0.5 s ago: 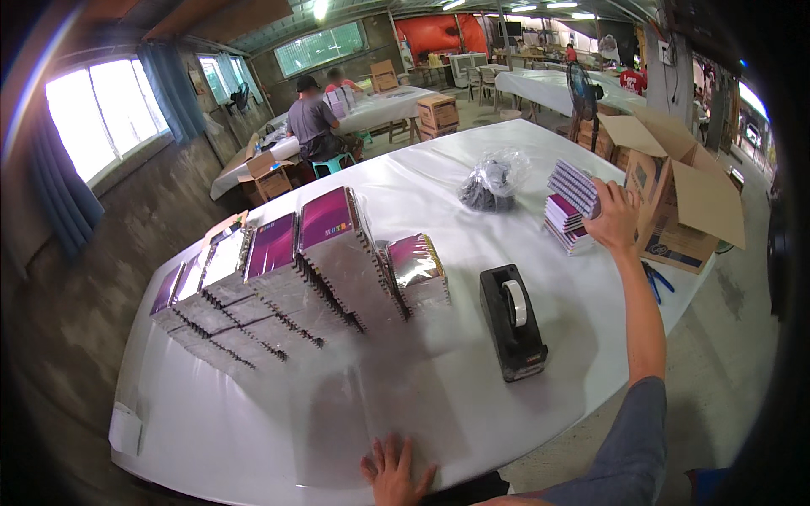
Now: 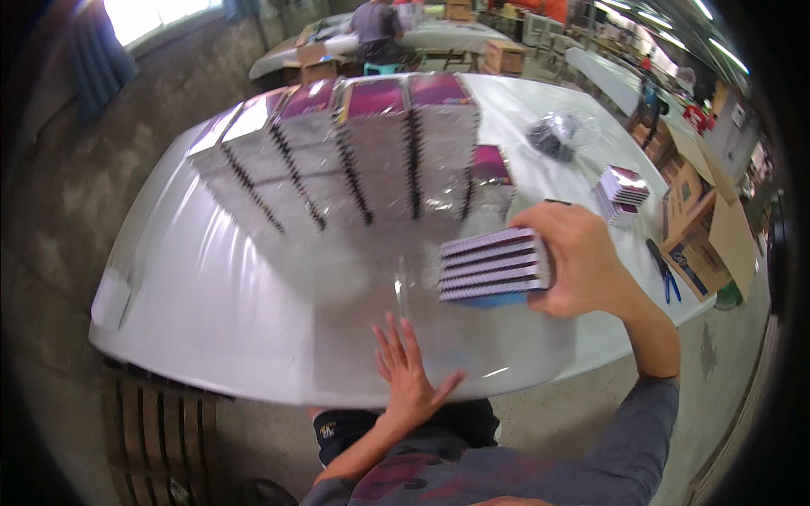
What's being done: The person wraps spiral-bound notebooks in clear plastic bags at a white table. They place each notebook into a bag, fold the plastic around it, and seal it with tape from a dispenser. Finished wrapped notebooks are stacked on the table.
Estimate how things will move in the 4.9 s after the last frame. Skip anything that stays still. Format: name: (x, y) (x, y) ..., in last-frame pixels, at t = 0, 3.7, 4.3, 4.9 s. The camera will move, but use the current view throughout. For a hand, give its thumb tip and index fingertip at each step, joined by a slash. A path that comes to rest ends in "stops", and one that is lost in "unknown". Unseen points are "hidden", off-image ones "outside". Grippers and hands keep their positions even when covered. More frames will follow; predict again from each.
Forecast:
stack of spiral notebooks with blue cover: (494, 267) hidden hidden (403, 320)
right hand: (531, 288)/(517, 229) (174, 425)/(116, 301) unknown

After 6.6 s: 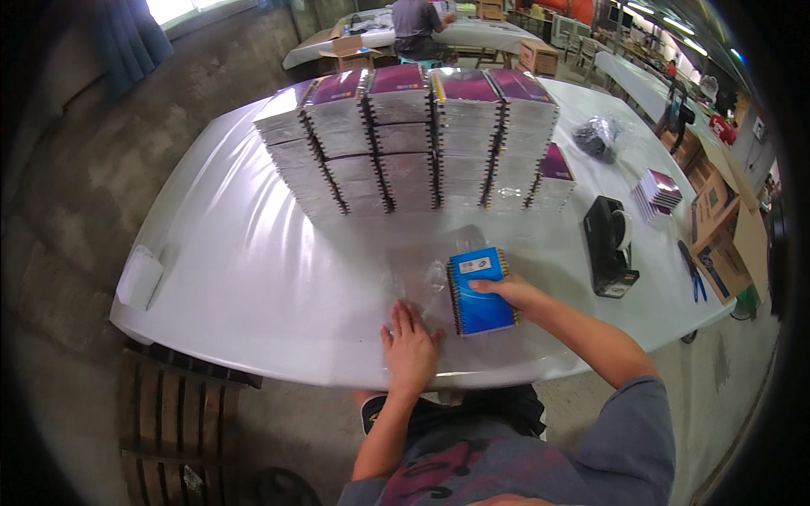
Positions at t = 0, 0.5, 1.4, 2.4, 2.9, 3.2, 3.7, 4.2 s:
left hand: (441, 332)/(410, 305) (412, 305)/(376, 274) (410, 317)/(400, 287) (415, 314)/(398, 294) (417, 295)/(403, 277) (424, 320)/(406, 271) (439, 326)/(411, 267) (465, 319)/(439, 255)
right hand: (471, 285)/(472, 285) (473, 286)/(471, 288) (468, 287)/(466, 285) (470, 284)/(469, 285) (470, 284)/(468, 284) (468, 284)/(465, 283) (456, 287)/(458, 286) (454, 290)/(467, 290)

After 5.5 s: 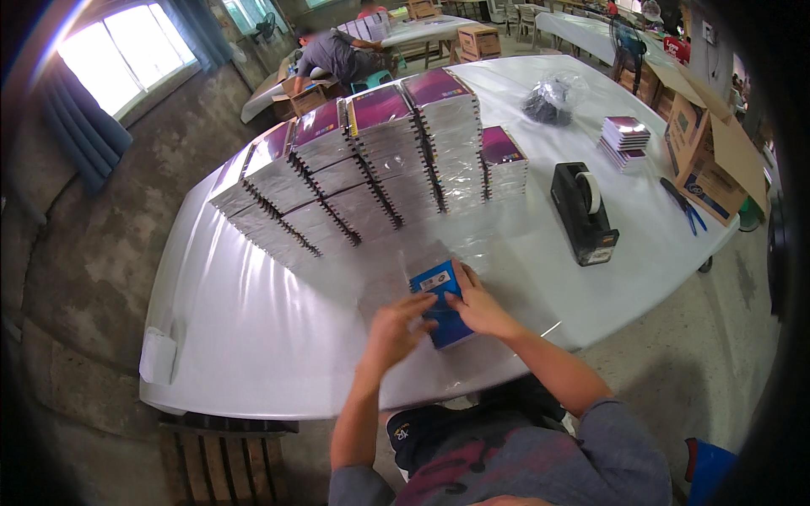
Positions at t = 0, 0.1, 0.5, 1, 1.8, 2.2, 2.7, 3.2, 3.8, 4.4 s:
clear plastic wrapping sheet: (456, 311) (455, 313) (465, 308) (474, 303) (471, 306) (460, 307) stops
left hand: (430, 323)/(431, 299) (444, 331)/(440, 300) (454, 328)/(444, 288) (454, 327)/(444, 287) (454, 327)/(444, 286) (455, 328)/(459, 270) (450, 330)/(464, 287) (459, 325)/(461, 285) (454, 324)/(428, 288) (485, 324)/(456, 278)
right hand: (446, 294)/(457, 259) (447, 293)/(458, 260) (515, 319)/(535, 284) (507, 282)/(517, 257) (510, 271)/(518, 254) (467, 307)/(460, 270) (459, 332)/(470, 306) (440, 240)/(427, 222) (470, 292)/(454, 290) (462, 300)/(456, 295)

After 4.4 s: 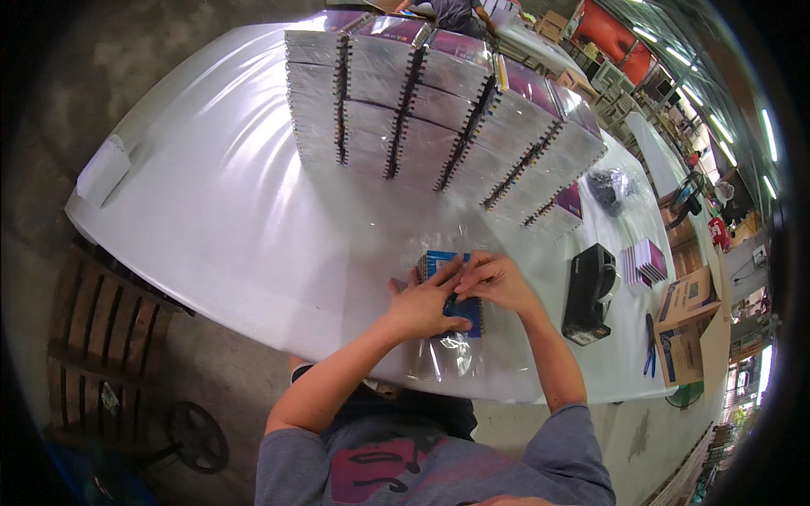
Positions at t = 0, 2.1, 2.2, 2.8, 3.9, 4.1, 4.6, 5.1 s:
stack of spiral notebooks with blue cover: (452, 293) (450, 297) (451, 294) (449, 297) (461, 306) (458, 307) (465, 316) (462, 317)
clear plastic wrapping sheet: (452, 304) (449, 304) (451, 301) (448, 302) (464, 300) (467, 306) stops
left hand: (466, 333)/(462, 273) (433, 308)/(437, 265) (435, 307)/(439, 263) (436, 306)/(439, 261) (470, 350)/(424, 261) (467, 354)/(417, 260) (441, 344)/(460, 315) (432, 358)/(468, 335)
right hand: (462, 299)/(461, 291) (586, 346)/(585, 343) (590, 347)/(589, 344) (432, 286)/(452, 217) (468, 342)/(507, 277) (498, 333)/(507, 298) (491, 369)/(511, 312) (474, 350)/(474, 316)

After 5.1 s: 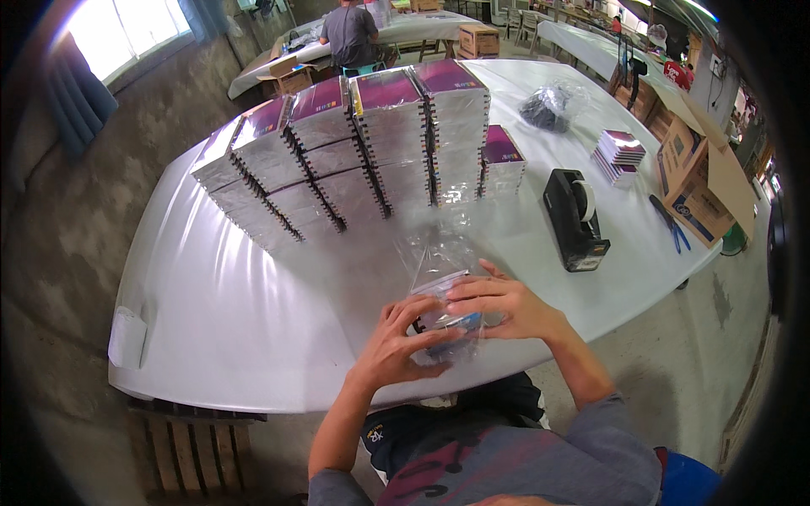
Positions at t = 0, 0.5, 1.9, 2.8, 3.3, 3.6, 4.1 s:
clear plastic wrapping sheet: (445, 304) (443, 304) (447, 306) (448, 321) (447, 309) stops
left hand: (441, 362)/(454, 330) (421, 262)/(441, 256) (431, 354)/(446, 304) (423, 367)/(447, 317) (442, 320)/(449, 308) (429, 291)/(430, 283) (435, 287)/(420, 278)
right hand: (477, 336)/(452, 310) (471, 334)/(452, 313) (608, 239)/(604, 238) (426, 311)/(400, 236) (492, 322)/(466, 289) (462, 312)/(456, 301) (445, 288)/(437, 259)

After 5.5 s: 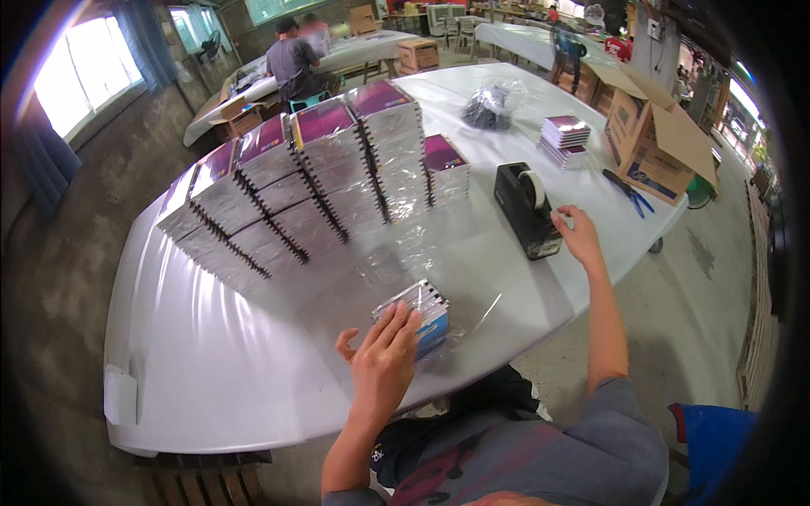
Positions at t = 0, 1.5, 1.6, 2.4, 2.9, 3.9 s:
stack of spiral notebooks with blue cover: (415, 319) (411, 317) (413, 318) (415, 320) (422, 306) (407, 338)
clear plastic wrapping sheet: (415, 316) (411, 316) (413, 317) (415, 319) (425, 307) (406, 334)
left hand: (412, 337)/(414, 316) (415, 337)/(379, 290) (415, 337)/(382, 292) (418, 361)/(401, 305) (446, 315)/(411, 254) (401, 379)/(349, 349)
right hand: (550, 215)/(553, 213) (420, 307)/(415, 334) (417, 311)/(412, 335) (422, 333)/(428, 355) (407, 404)/(400, 394) (467, 324)/(460, 293)

